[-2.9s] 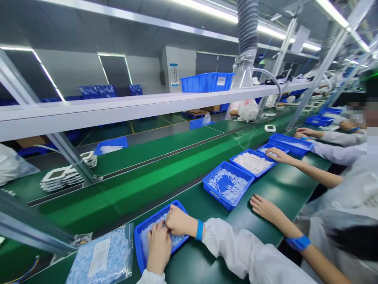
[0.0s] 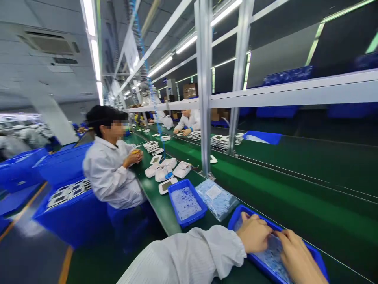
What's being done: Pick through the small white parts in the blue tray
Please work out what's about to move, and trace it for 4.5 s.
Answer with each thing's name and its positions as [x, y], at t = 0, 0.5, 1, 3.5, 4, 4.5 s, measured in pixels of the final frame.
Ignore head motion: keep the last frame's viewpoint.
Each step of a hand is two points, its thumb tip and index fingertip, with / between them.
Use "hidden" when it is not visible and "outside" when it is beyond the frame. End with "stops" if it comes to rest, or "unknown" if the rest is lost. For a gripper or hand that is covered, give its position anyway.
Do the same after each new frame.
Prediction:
left hand: [268, 237]/[268, 238] [269, 237]/[275, 241] [276, 232]/[282, 238] unknown
right hand: [287, 245]/[270, 234] [290, 245]/[275, 235] [293, 238]/[285, 230] [288, 247]/[290, 249] [287, 245]/[289, 249] [287, 250]/[291, 253]

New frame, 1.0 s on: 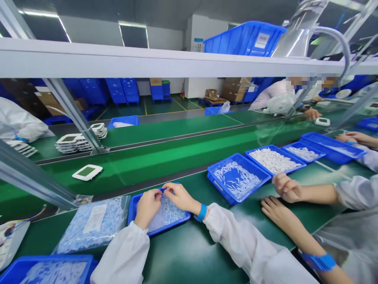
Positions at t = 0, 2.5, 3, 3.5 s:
right hand: [166, 191]/[161, 190] [167, 197]/[168, 198] [166, 197]/[168, 199] [168, 200]/[170, 200]

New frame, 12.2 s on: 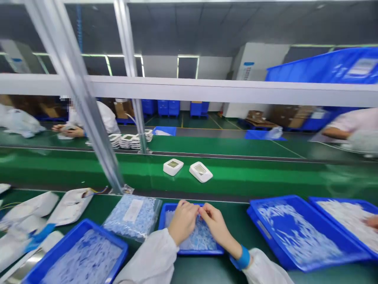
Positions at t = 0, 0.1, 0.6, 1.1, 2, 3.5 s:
small translucent white plastic part: [200, 209] [199, 209] [199, 213] [201, 215] [202, 218] [199, 210]
left hand: [196, 212]/[200, 216] [195, 211]/[199, 214] [193, 211]/[194, 219] [193, 217]/[197, 224] [195, 219]/[198, 229] [197, 213]/[198, 218]
right hand: [200, 208]/[202, 217] [201, 207]/[203, 217] [201, 208]/[202, 220] [203, 213]/[203, 224] [205, 220]/[205, 229] [201, 212]/[201, 218]

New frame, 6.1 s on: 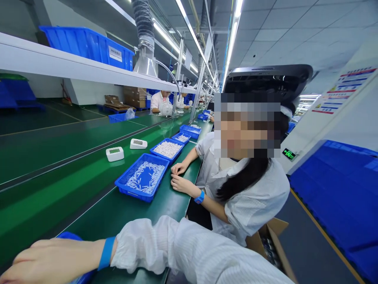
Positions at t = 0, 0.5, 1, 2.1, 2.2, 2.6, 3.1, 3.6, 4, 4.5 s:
small translucent white plastic part: hidden hidden hidden outside [11, 283] [17, 279] [22, 279] outside outside outside

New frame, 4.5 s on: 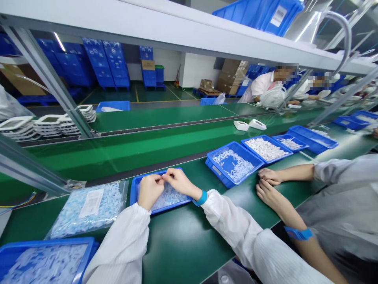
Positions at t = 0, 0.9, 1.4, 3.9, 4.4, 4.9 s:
left hand: [162, 178]/[165, 182] [162, 179]/[164, 186] [163, 179]/[166, 181] [163, 176]/[164, 182] [162, 175]/[164, 179] [148, 177]/[152, 175]

